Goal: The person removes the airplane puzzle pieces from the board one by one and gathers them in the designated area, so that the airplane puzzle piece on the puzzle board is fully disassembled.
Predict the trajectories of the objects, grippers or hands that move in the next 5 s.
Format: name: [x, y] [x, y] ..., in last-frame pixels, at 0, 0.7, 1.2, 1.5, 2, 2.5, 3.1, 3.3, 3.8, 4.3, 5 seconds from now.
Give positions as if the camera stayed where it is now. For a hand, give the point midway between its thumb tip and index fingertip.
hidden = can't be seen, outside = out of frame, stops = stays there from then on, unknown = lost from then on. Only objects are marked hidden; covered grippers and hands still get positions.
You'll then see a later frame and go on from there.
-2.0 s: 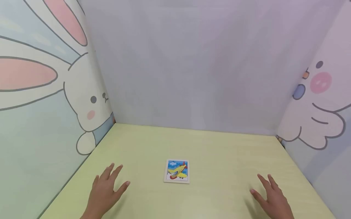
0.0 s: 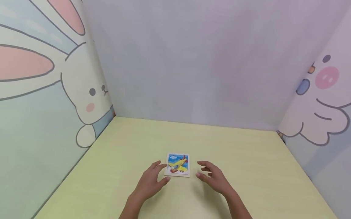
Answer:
left hand: [168, 174] [175, 176] [177, 176] [178, 176] stops
right hand: [198, 171] [185, 163] [182, 157] [179, 154] [173, 155] [172, 158] [172, 158] [173, 157] [173, 157] [174, 154] [177, 152]

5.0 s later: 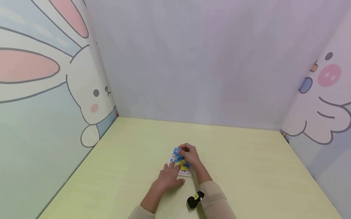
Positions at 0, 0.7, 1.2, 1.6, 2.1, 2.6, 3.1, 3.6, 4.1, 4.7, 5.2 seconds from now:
blue puzzle piece with white cloud: [177, 151] [194, 150] [198, 151] stops
right hand: [178, 151] [197, 150] [201, 150] [199, 151] [199, 151] [195, 152] [186, 154] [182, 158] stops

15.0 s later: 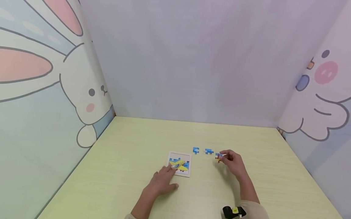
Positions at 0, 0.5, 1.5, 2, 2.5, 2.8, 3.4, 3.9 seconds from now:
right hand: [221, 157] [224, 154] [225, 153] [227, 152] [219, 152] [211, 154] [197, 156] [184, 157]

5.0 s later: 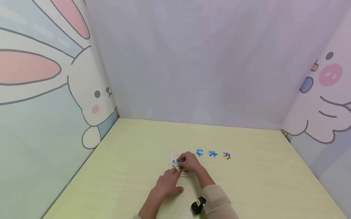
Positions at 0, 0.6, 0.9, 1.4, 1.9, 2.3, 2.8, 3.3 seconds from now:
blue puzzle piece with yellow wing: [175, 164] [176, 163] [179, 160] [182, 162] [195, 163] [200, 163] stops
right hand: [177, 165] [179, 164] [181, 161] [184, 163] [197, 164] [203, 163] stops

